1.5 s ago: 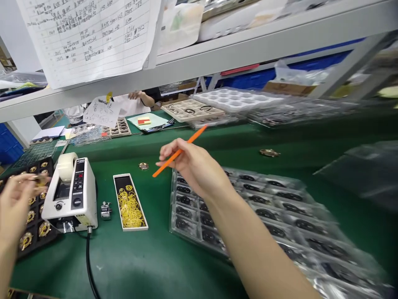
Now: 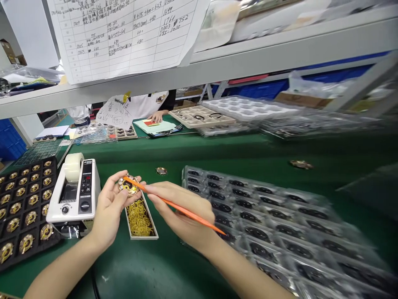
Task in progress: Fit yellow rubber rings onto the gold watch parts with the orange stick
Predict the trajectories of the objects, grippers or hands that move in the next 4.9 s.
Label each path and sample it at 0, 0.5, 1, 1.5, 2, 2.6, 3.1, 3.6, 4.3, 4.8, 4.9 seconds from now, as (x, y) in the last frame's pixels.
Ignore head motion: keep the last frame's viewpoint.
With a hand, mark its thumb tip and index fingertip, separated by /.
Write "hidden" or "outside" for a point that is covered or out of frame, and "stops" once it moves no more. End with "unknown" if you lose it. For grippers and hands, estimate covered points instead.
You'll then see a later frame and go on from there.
orange stick: (174, 205) (210, 198) (211, 195) (150, 201) (165, 194) (191, 180) (189, 194) (145, 193) (156, 206) (153, 198) (163, 189)
gold watch case: (128, 185) (127, 189) (128, 196) (131, 192) (129, 188) (114, 177) (117, 178) (111, 178) (116, 174) stops
yellow ring: (128, 185) (127, 188) (129, 190) (131, 193) (137, 195) hidden hidden hidden hidden hidden hidden
left hand: (130, 185)/(127, 172) (137, 188)/(132, 180) (138, 193)/(135, 191) (134, 201)/(138, 181) (130, 196)/(132, 177) (124, 182)/(116, 167) (127, 184)/(119, 169) (120, 182)/(115, 166) (127, 188)/(130, 187) (129, 184)/(132, 185) (128, 183)/(131, 184)
right hand: (150, 195)/(137, 192) (174, 184)/(160, 183) (184, 181)/(166, 186) (142, 190)/(138, 192) (144, 195)/(147, 201) (194, 182)/(191, 185) (192, 196)/(197, 194) (140, 191)/(138, 195) (138, 184)/(134, 190) (142, 184)/(142, 192) (147, 180)/(147, 188)

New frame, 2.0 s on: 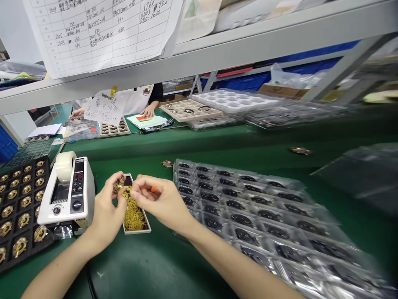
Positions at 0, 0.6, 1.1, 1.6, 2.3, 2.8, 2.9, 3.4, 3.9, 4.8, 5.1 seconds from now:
orange stick: (153, 189) (180, 173) (179, 186) (137, 189) (144, 202) (142, 193) (151, 184) (152, 176) (154, 174) (147, 180) (143, 182)
gold watch case: (119, 185) (103, 175) (107, 176) (101, 176) (105, 172) (108, 173) (107, 172) (113, 177) (113, 181) (121, 185) (120, 184)
small grey watch movement: hidden hidden hidden hidden hidden (128, 180) (132, 175) (139, 167) (131, 173) (121, 185) (120, 184)
left hand: (120, 192)/(122, 174) (114, 179)/(106, 164) (117, 181)/(109, 166) (109, 180)/(104, 164) (116, 186)/(119, 184) (119, 181)/(121, 182) (118, 180)/(120, 181) (122, 188)/(124, 189) (120, 181)/(124, 180) (125, 192)/(129, 171) (123, 188)/(127, 175)
right hand: (133, 191)/(136, 197) (182, 175)/(179, 178) (181, 188)/(186, 186) (132, 187)/(130, 191) (127, 181)/(123, 187) (130, 181)/(131, 189) (135, 176)/(135, 184) (140, 169)/(141, 176) (139, 172)/(139, 179) (129, 181)/(129, 189) (127, 182)/(128, 191)

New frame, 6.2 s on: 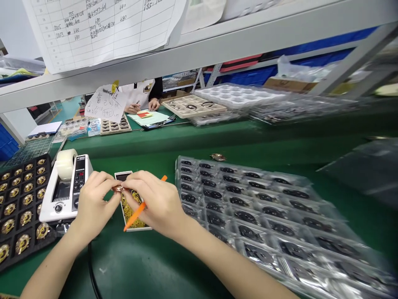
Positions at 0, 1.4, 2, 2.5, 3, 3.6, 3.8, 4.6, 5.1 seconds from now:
orange stick: (144, 204) (145, 203) (153, 200) (149, 199) (145, 183) (153, 182) (175, 171) (161, 169) (156, 166)
gold watch case: (119, 189) (119, 188) (117, 193) (114, 188) (116, 182) (122, 181) (135, 161) (130, 167) (128, 167)
left hand: (115, 187)/(123, 190) (122, 190)/(126, 182) (125, 186)/(120, 189) (125, 189)/(120, 193) (124, 181)/(121, 190) (114, 189)/(124, 174) (108, 214)/(112, 218) (74, 208)/(74, 217) (77, 218)/(80, 226)
right hand: (130, 187)/(123, 193) (129, 184)/(124, 187) (130, 185)/(128, 190) (126, 188)/(134, 200) (123, 178)/(135, 194) (127, 176)/(137, 190) (135, 166)/(140, 172) (136, 171)/(135, 176) (135, 169)/(135, 174)

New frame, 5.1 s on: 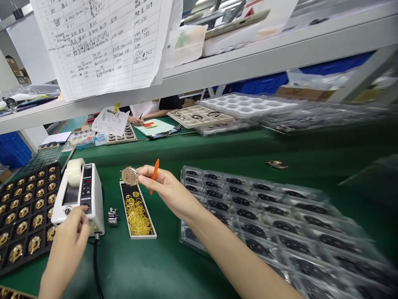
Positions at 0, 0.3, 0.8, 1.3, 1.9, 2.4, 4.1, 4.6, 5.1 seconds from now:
orange stick: (154, 176) (147, 183) (142, 185) (143, 186) (143, 182) (139, 187) (157, 180) (158, 175) (171, 179)
gold watch case: (130, 176) (126, 187) (128, 194) (129, 193) (126, 188) (127, 205) (155, 178) (159, 170) hidden
left hand: (86, 220)/(88, 228) (115, 192)/(110, 208) (121, 190)/(120, 202) (122, 189)/(121, 202) (110, 184)/(111, 188) (140, 216)/(139, 194) unknown
right hand: (135, 178)/(137, 183) (133, 185)/(136, 192) (130, 189)/(135, 196) (131, 190)/(136, 196) (129, 188)/(134, 194) (130, 200)/(133, 205) (158, 184)/(160, 179) (158, 181)/(159, 175) (161, 177)/(157, 177)

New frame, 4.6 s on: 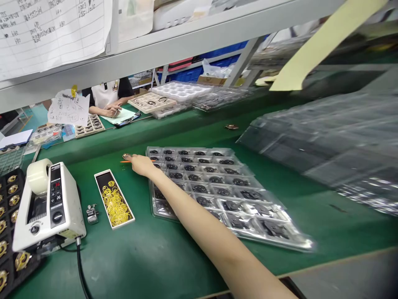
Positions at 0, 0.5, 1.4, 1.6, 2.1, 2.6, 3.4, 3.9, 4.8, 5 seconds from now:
orange stick: (127, 162) (138, 163) (135, 162) (128, 156) (176, 171) (132, 183) (129, 187) (135, 197) (137, 201) (118, 205)
gold watch case: (127, 157) hidden hidden hidden hidden (156, 150) stops
gold watch case: hidden hidden hidden hidden (77, 187) (75, 180) (89, 180) (88, 182) (89, 189) (90, 185)
yellow ring: hidden hidden hidden hidden (76, 186) (75, 180) (89, 181) (88, 182) (90, 184) (90, 185)
right hand: (128, 168)/(128, 162) (129, 164)/(126, 164) (128, 162)/(126, 163) (129, 157)/(126, 159) (157, 161)/(122, 179) (109, 184)/(98, 194) (108, 180)/(96, 184) (113, 186)/(98, 189) (117, 189)/(103, 194) (105, 187)/(99, 189)

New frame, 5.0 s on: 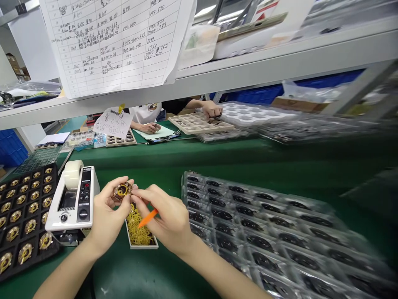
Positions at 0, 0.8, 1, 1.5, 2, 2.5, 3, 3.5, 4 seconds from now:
orange stick: (149, 218) (160, 200) (164, 191) (174, 166) (201, 216) (175, 186) (156, 181) (157, 183) (155, 184)
gold watch case: (123, 190) (131, 191) (119, 183) (112, 178) (111, 178) (116, 180) (124, 186) stops
small grey watch movement: hidden hidden hidden hidden hidden (158, 182) (125, 187) stops
yellow ring: (123, 190) (131, 194) (133, 194) hidden hidden hidden hidden hidden hidden
left hand: (131, 194)/(129, 180) (130, 199)/(134, 180) (120, 189)/(122, 174) (114, 179)/(115, 169) (116, 181)/(114, 167) (120, 188)/(120, 171) (127, 194)/(130, 172) (130, 194)/(134, 174) (129, 194)/(135, 174)
right hand: (138, 196)/(131, 197) (139, 195)/(142, 203) (138, 193)/(142, 198) (169, 173)/(165, 177) (206, 217)/(203, 220) (165, 184)/(156, 188) (132, 184)/(133, 192) stops

